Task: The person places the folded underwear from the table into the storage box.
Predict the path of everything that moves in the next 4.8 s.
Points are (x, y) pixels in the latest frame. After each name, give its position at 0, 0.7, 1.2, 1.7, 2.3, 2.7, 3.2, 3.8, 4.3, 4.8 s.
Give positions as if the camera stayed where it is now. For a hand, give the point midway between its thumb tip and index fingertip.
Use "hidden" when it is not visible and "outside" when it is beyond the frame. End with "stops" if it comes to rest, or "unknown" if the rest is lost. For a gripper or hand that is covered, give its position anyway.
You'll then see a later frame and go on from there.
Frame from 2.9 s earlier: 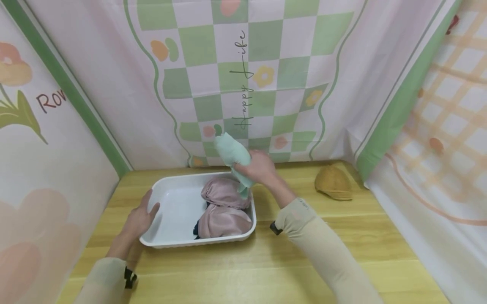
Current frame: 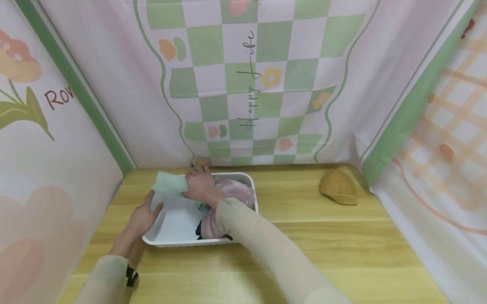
mint green folded underwear: (174, 185) (177, 194) (181, 204) (180, 205) (187, 203) stops
right hand: (196, 187) (201, 191) (198, 194) (195, 191) (194, 182) (202, 173) (210, 169) (229, 167) (240, 166) (256, 164)

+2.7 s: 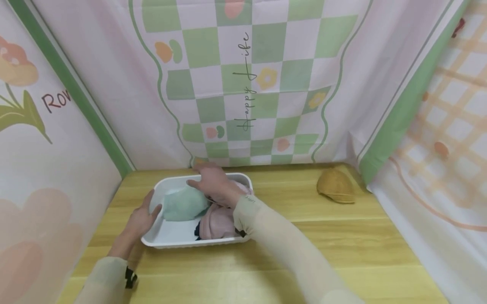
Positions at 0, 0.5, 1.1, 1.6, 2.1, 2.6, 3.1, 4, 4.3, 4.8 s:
right hand: (200, 174) (208, 170) (226, 168) (238, 167) (254, 164) (261, 163) (269, 164) (289, 165) (296, 164) (307, 164)

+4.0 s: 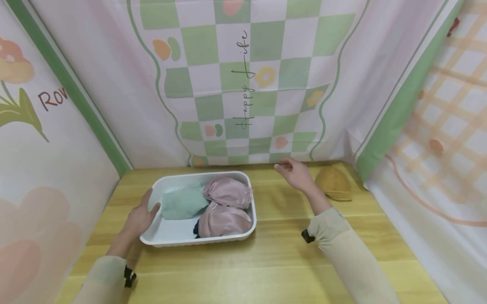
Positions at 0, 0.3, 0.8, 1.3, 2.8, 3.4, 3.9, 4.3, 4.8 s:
mustard yellow folded bra: (333, 182) (333, 182) (333, 182) (333, 182) (333, 182) (329, 181) (328, 178) (328, 177) (325, 177)
right hand: (287, 163) (295, 162) (305, 162) (316, 162) (338, 168) (342, 172) (342, 178) (341, 183) (339, 187)

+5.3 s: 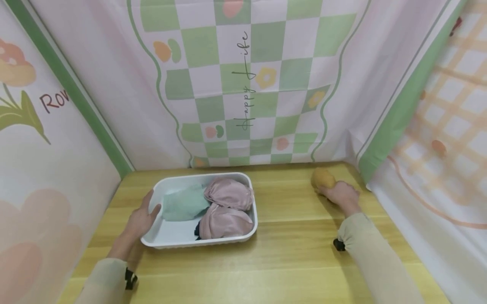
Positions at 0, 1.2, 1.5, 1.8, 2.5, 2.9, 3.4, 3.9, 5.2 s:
mustard yellow folded bra: (323, 180) (309, 168) (302, 165) (294, 164) (277, 161) (266, 161) (251, 163) (237, 166) (199, 178)
right hand: (336, 189) (319, 180) (312, 177) (305, 175) (290, 174) (279, 174) (265, 176) (252, 178) (218, 187)

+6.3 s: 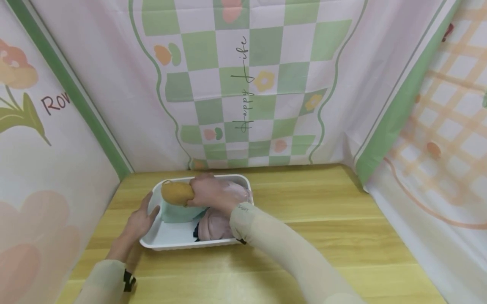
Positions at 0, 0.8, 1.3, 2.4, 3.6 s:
mustard yellow folded bra: (178, 193) (181, 203) (182, 206) (186, 206) (186, 206)
left hand: (164, 198) (164, 198) (164, 198) (162, 197) (175, 203)
right hand: (200, 199) (199, 199) (198, 192) (215, 183) (232, 193)

